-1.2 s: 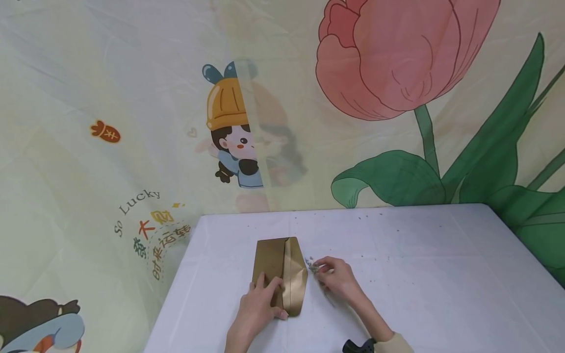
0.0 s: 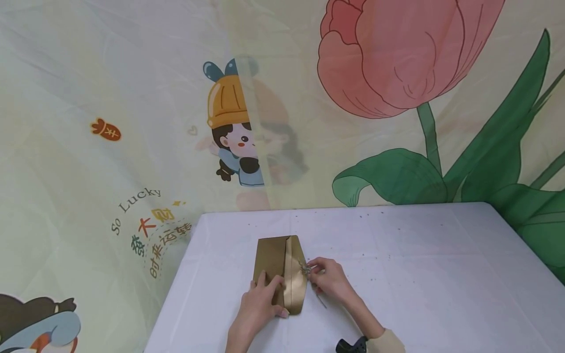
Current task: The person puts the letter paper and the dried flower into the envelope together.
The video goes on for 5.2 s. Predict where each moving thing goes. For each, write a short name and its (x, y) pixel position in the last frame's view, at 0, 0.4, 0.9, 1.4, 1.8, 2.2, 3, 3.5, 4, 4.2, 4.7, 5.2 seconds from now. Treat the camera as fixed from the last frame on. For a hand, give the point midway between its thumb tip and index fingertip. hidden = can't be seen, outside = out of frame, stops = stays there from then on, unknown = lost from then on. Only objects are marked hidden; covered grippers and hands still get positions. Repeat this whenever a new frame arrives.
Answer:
small dried flower sprig: (310, 276) (308, 275) (303, 274) (300, 274) (298, 274) (296, 273) (294, 272) (293, 270) (290, 270) stops
right hand: (306, 275) (304, 274) (299, 275) (296, 274) (295, 274) (294, 273) (292, 273) (292, 272) (287, 271) stops

